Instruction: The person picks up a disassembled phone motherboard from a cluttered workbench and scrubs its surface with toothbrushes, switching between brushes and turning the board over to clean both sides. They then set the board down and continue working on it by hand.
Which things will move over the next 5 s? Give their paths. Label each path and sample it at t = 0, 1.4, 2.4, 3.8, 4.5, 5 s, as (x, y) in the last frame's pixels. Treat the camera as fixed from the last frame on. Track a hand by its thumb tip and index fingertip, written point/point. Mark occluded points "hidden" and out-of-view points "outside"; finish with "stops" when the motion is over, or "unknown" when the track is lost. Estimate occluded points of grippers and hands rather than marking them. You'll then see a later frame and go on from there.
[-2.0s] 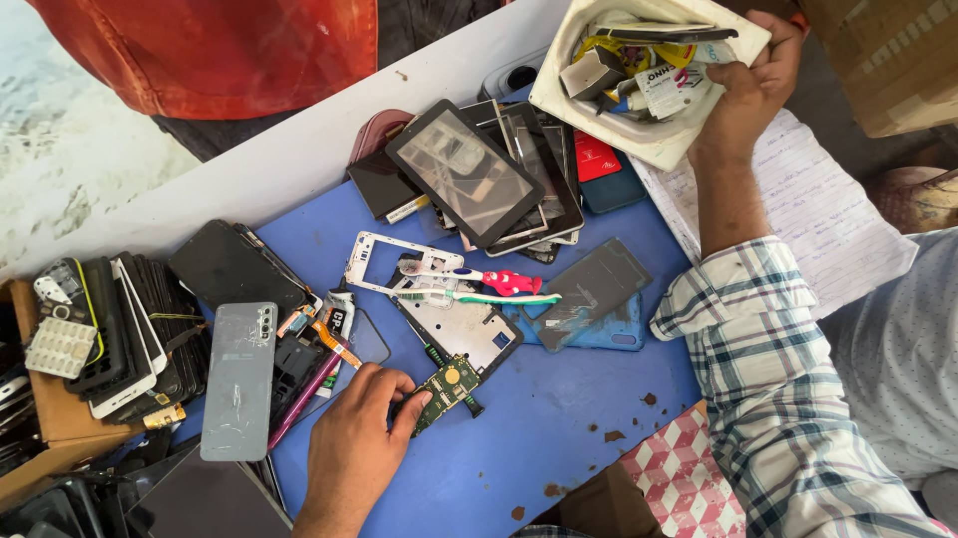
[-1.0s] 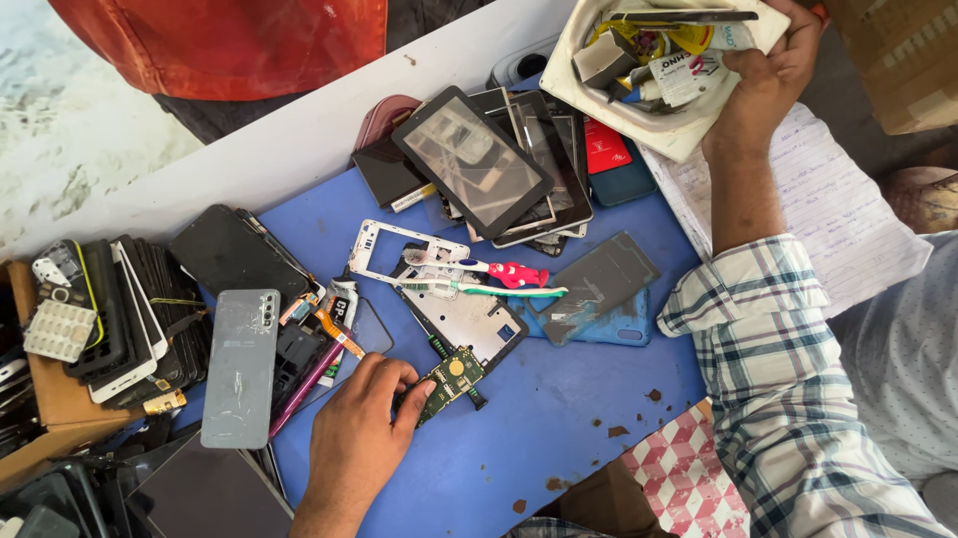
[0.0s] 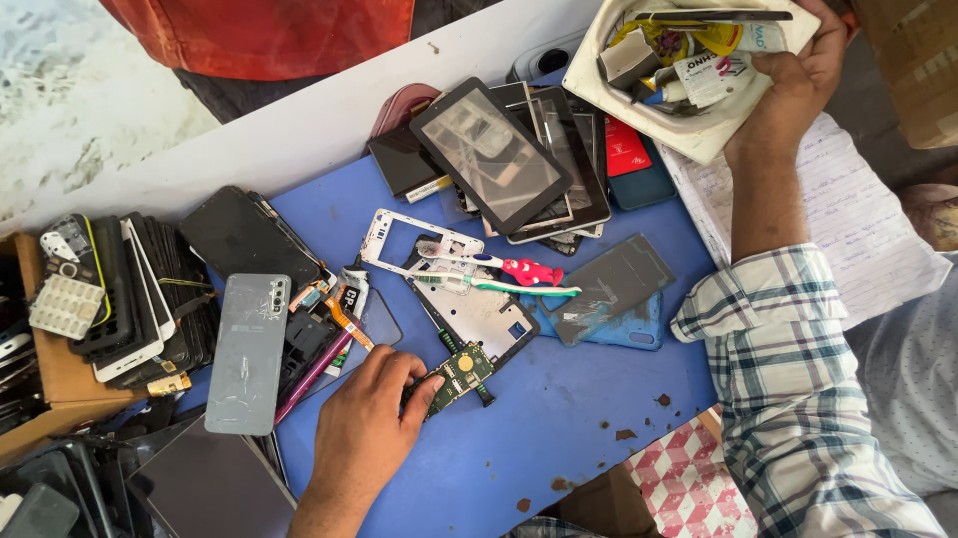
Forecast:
white plastic tub of odds and ends: (689, 67) (689, 44) (705, 31) (689, 30) (697, 22) (690, 84)
green phone motherboard: (455, 378) (455, 375) (455, 375) (448, 380) (423, 380) (450, 382)
left hand: (438, 383)/(415, 375) (437, 381)/(418, 367) (437, 382)/(417, 367) (430, 387)/(412, 371) (432, 407)/(398, 370) (454, 408)/(417, 378)
right hand: (761, 63)/(803, 1) (752, 39)/outside (773, 47)/(829, 11) (679, 63)/(698, 46) (669, 65)/(694, 23) (661, 115)/(642, 112)

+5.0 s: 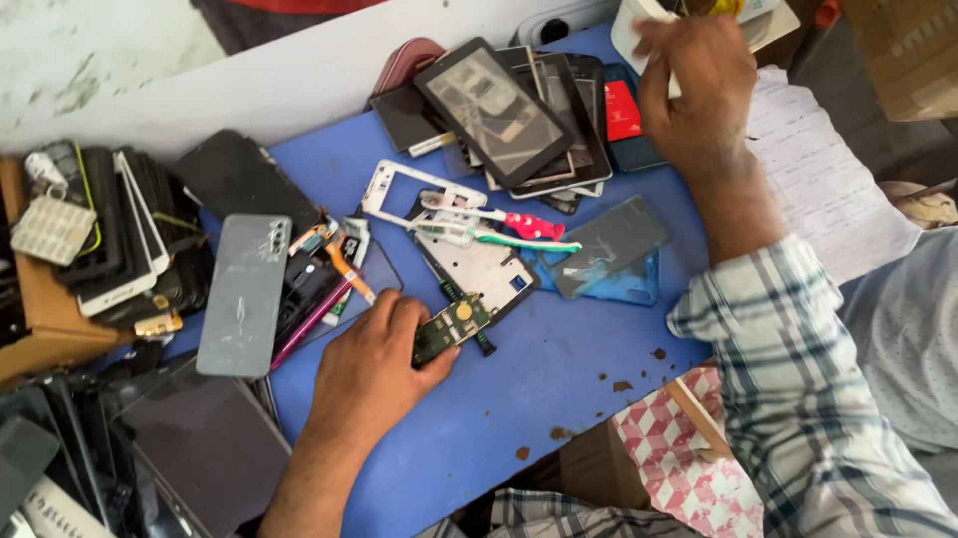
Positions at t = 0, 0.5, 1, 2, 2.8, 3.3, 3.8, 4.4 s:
green phone motherboard: (451, 327) (467, 327) (462, 325) (443, 341) (441, 342) (437, 340) (428, 344) (428, 344)
left hand: (455, 353)/(419, 322) (467, 356)/(428, 326) (469, 351)/(430, 324) (449, 365)/(424, 337) (447, 368)/(424, 333) (444, 364)/(423, 331) (437, 368)/(411, 336) (436, 370)/(413, 335)
right hand: (668, 59)/(651, 52) (628, 332)/(614, 317) (604, 322)/(593, 312) (703, 361)/(630, 368) (667, 353)/(647, 389) (668, 364)/(639, 389) (674, 365)/(644, 387) (680, 367)/(646, 387)

